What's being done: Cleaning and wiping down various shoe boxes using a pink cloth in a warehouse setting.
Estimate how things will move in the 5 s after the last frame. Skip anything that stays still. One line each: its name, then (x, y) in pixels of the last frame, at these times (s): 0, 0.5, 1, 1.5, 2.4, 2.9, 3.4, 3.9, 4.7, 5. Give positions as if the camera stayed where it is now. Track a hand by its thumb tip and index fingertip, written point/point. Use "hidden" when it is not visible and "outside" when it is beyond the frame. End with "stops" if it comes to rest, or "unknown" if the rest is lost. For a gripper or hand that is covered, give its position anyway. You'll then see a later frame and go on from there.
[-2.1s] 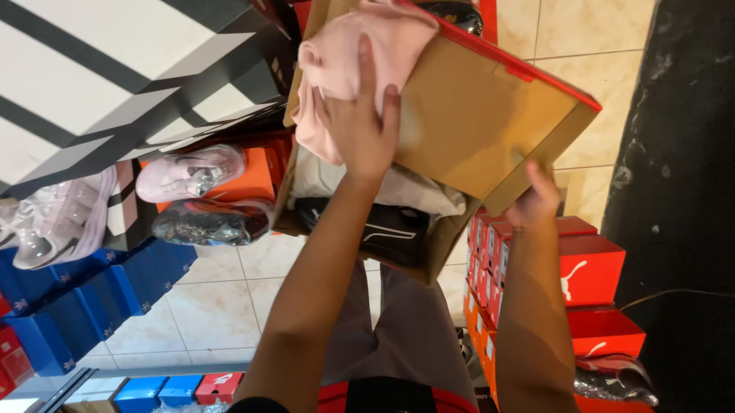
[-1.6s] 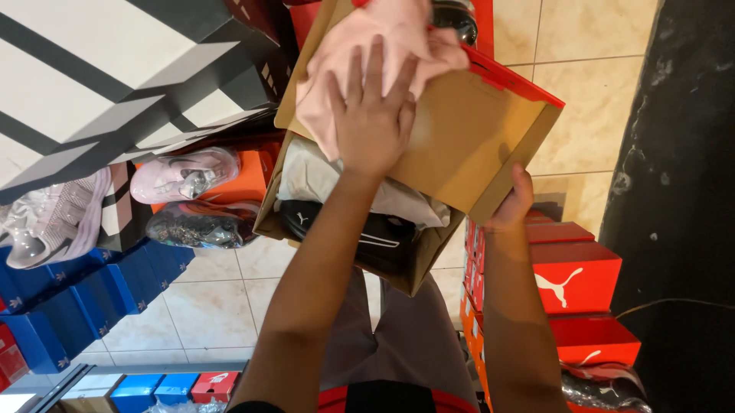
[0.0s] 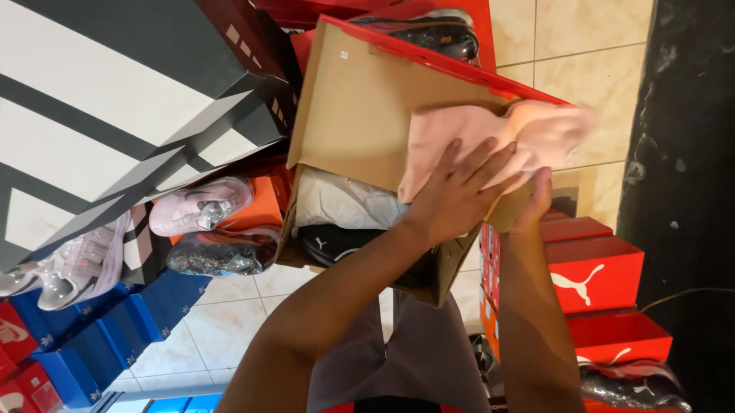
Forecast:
pink cloth: (488, 140) (458, 125) (454, 126) (445, 143) (275, 376) (321, 280) (343, 409) (453, 396) (550, 293) (552, 294)
red shoe box with white Puma logo: (396, 184) (397, 183) (394, 184) (386, 188) (389, 239) (412, 233) (555, 337) (568, 344) (592, 248) (604, 261)
left hand: (490, 190)/(530, 168) (480, 162)/(485, 155) (469, 156)/(485, 123) (459, 135)/(470, 146) (296, 345)/(271, 362) (334, 264)/(326, 233) outside/(402, 313) (539, 404)/(512, 331) (574, 276)/(558, 259) (572, 275)/(563, 258)
right hand: (543, 167)/(520, 144) (542, 166)/(520, 140) (540, 169)/(518, 141) (522, 169)/(497, 149) (507, 286)/(498, 237) (454, 279)/(465, 255) outside/(593, 407) (648, 412)/(665, 392) (636, 258)/(665, 255) (635, 269)/(656, 263)

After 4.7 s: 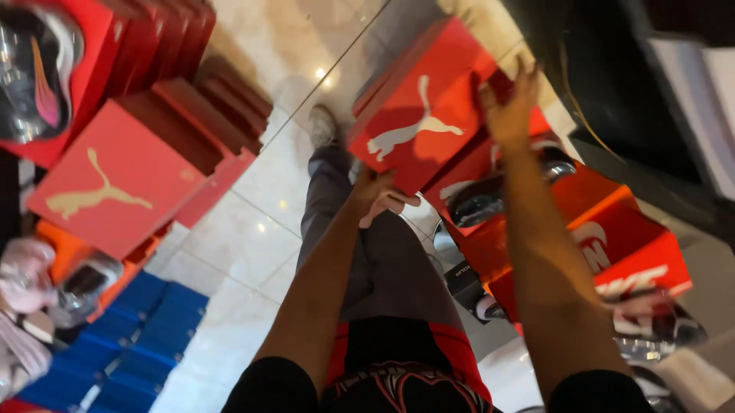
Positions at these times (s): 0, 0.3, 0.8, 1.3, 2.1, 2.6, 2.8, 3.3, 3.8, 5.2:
pink cloth: (388, 205) (401, 198) (407, 203) (408, 215) (281, 318) outside (102, 385) (176, 150) (136, 95) (7, 316)
red shoe box with white Puma logo: (423, 112) (450, 115) (452, 123) (449, 136) (384, 133) stops
red shoe box with gold Puma logo: (115, 180) (115, 180) (115, 180) (115, 180) (115, 180) (115, 180) (115, 180) (115, 180) (93, 171) (87, 156)
plastic-wrapped black sneaker with pale sole: (83, 291) (83, 291) (83, 291) (83, 291) (83, 291) (83, 291) (83, 291) (83, 291) (83, 291) outside
left hand: (397, 172)/(388, 154) (409, 164)/(401, 145) (417, 172)/(407, 149) (417, 181)/(396, 158) (254, 305)/(258, 275) outside outside/(15, 405) (37, 229)/(66, 214) outside/(14, 202) outside
right hand: (485, 88)/(520, 60) (497, 101)/(521, 76) (505, 117)/(535, 89) (502, 122)/(533, 95) (363, 277)/(354, 261) outside/(100, 363) (135, 359)/(87, 337) (167, 165)/(162, 154) (117, 99)/(136, 105) outside

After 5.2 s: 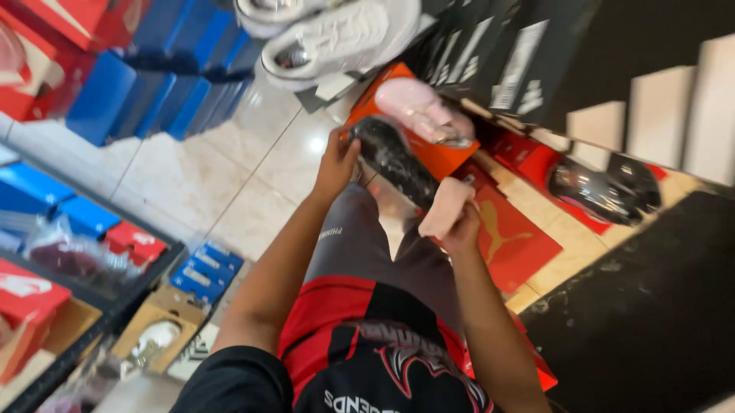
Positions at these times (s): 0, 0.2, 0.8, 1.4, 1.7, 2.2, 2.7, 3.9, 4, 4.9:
pink cloth: (446, 208) (469, 253) (681, 393) outside outside outside outside outside outside outside
plastic-wrapped black sneaker with pale sole: (394, 161) (419, 185) (573, 223) (609, 323) (621, 313) (620, 324) (638, 343) (624, 323) (649, 326) (626, 324)
left hand: (359, 140)/(350, 126) (389, 169)/(386, 140) (531, 246)/(613, 229) (632, 380)/(655, 296) (630, 355)/(645, 276) (618, 353)/(671, 300) (625, 362)/(675, 305) (627, 363)/(678, 304) (630, 375)/(682, 311) (630, 364)/(675, 295)
right hand: (463, 202)/(466, 209) (461, 230)/(464, 237) outside outside outside (621, 395)/outside outside (666, 366)/outside (723, 343)/outside outside

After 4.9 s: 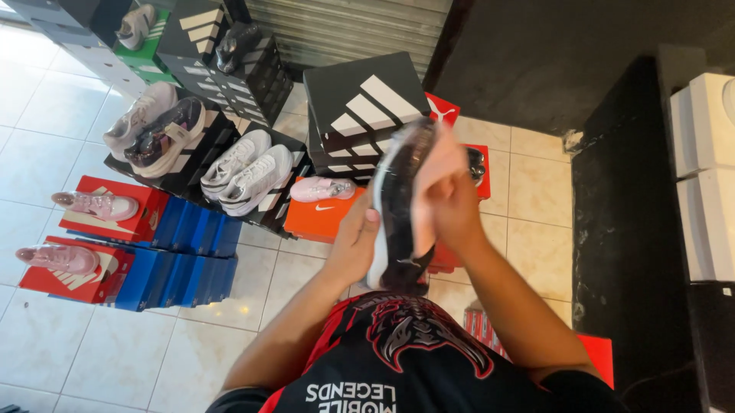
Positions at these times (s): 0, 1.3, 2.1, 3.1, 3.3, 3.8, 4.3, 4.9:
pink cloth: (438, 172) (436, 168) (417, 191) (395, 193) (387, 250) (380, 209) (381, 244) (372, 213)
plastic-wrapped black sneaker with pale sole: (402, 209) (400, 213) (390, 206) (396, 204) (393, 188) (378, 171) (374, 169) (371, 160)
left hand: (375, 205)/(382, 171) (376, 226)/(381, 187) (364, 208)/(372, 178) (367, 204)/(380, 181) (367, 196)/(381, 172) (358, 181)/(363, 154) (347, 177)/(351, 152) (352, 169)/(354, 139)
right hand: (426, 181)/(425, 144) (432, 179)/(448, 149) (397, 217)/(414, 155) (394, 254)/(380, 201) (394, 286)/(377, 252) (383, 259)/(375, 207) (383, 277)/(369, 236) (373, 242)/(362, 197)

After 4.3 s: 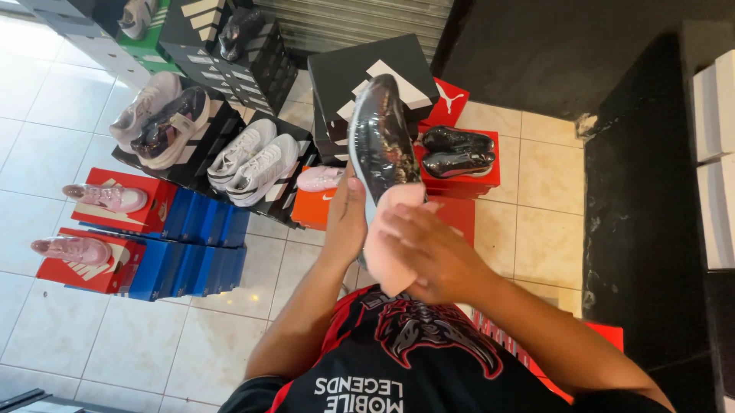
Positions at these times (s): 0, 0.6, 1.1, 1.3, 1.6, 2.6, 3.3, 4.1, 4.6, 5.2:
pink cloth: (393, 239) (382, 207) (414, 200) (399, 205) (408, 192) (388, 260) (452, 200) (413, 200) (447, 189) (444, 169)
plastic-wrapped black sneaker with pale sole: (385, 161) (382, 151) (383, 152) (378, 159) (391, 166) (377, 157) (381, 160) (398, 156) (421, 201) (410, 206)
left hand: (357, 170)/(360, 144) (363, 161)/(364, 130) (349, 170)/(361, 145) (357, 171)/(361, 144) (372, 178)/(371, 151) (349, 171)/(367, 164) (355, 170)/(357, 142) (405, 204)/(383, 162) (418, 227)/(407, 180) (394, 213)/(408, 192)
right hand: (394, 272)/(381, 230) (383, 236)/(372, 190) (412, 226)/(407, 176) (401, 241)/(387, 190) (398, 227)/(389, 173) (396, 293)/(375, 246) (451, 207)/(443, 195) (399, 215)/(435, 158) (444, 187)/(464, 151) (441, 171)/(445, 133)

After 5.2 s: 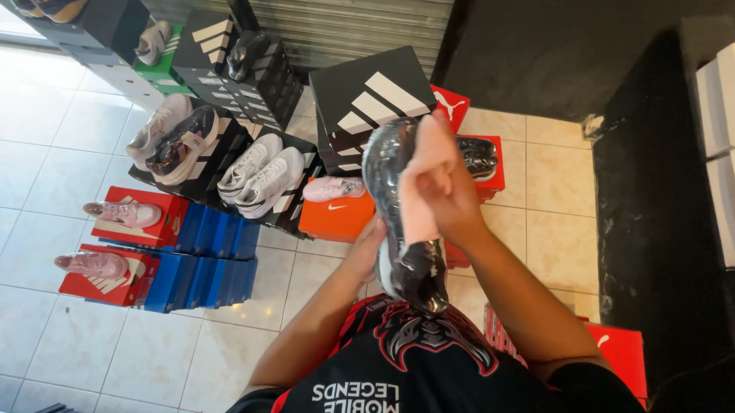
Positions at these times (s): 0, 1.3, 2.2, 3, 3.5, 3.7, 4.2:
pink cloth: (425, 174) (411, 196) (397, 210) (409, 238) (393, 229) (428, 223) (453, 194)
plastic-wrapped black sneaker with pale sole: (402, 213) (378, 199) (366, 212) (375, 169) (366, 149) (357, 160) (342, 154)
left hand: (386, 220)/(400, 200) (364, 208)/(386, 211) (396, 194)/(399, 202) (351, 166)/(372, 163) (354, 165)/(357, 150) (333, 170)/(345, 159) (348, 171)/(323, 156)
right hand: (422, 176)/(424, 140) (405, 247)/(412, 169) (406, 256)/(388, 197) (406, 273)/(402, 206) (397, 268)/(375, 250) (407, 238)/(423, 183) (381, 226)/(397, 145)

